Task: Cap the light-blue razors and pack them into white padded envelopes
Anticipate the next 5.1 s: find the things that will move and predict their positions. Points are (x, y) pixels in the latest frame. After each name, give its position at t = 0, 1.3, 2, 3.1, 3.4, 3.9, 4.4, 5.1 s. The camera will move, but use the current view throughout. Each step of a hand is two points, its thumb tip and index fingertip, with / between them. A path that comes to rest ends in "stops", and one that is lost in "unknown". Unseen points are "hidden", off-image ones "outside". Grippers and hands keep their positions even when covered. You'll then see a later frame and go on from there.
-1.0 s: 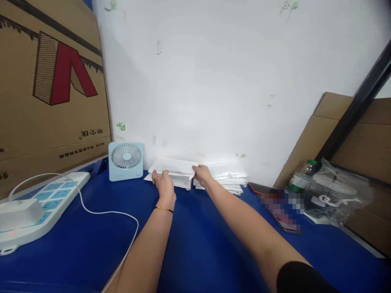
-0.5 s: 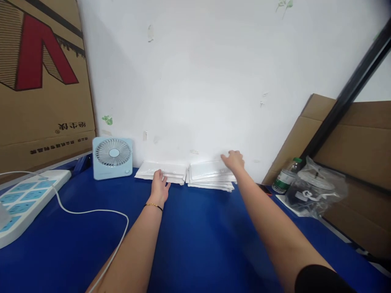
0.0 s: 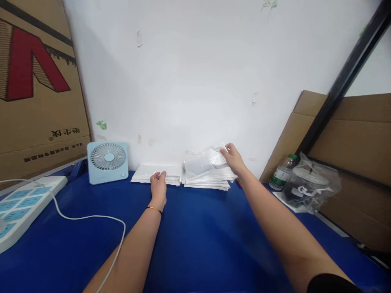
white padded envelope: (206, 161) hidden (215, 201) (188, 198) (164, 190) (155, 189) (157, 200) (157, 200)
bunch of light-blue razors: hidden hidden hidden (217, 210) (210, 213) (208, 217) (218, 216) (222, 226)
right hand: (222, 149)/(224, 150) (233, 187)/(234, 183) (233, 189)/(234, 184) (214, 220)/(208, 206) (214, 221)/(206, 207) (215, 221)/(207, 207) (233, 206)/(229, 205) (231, 198)/(230, 197)

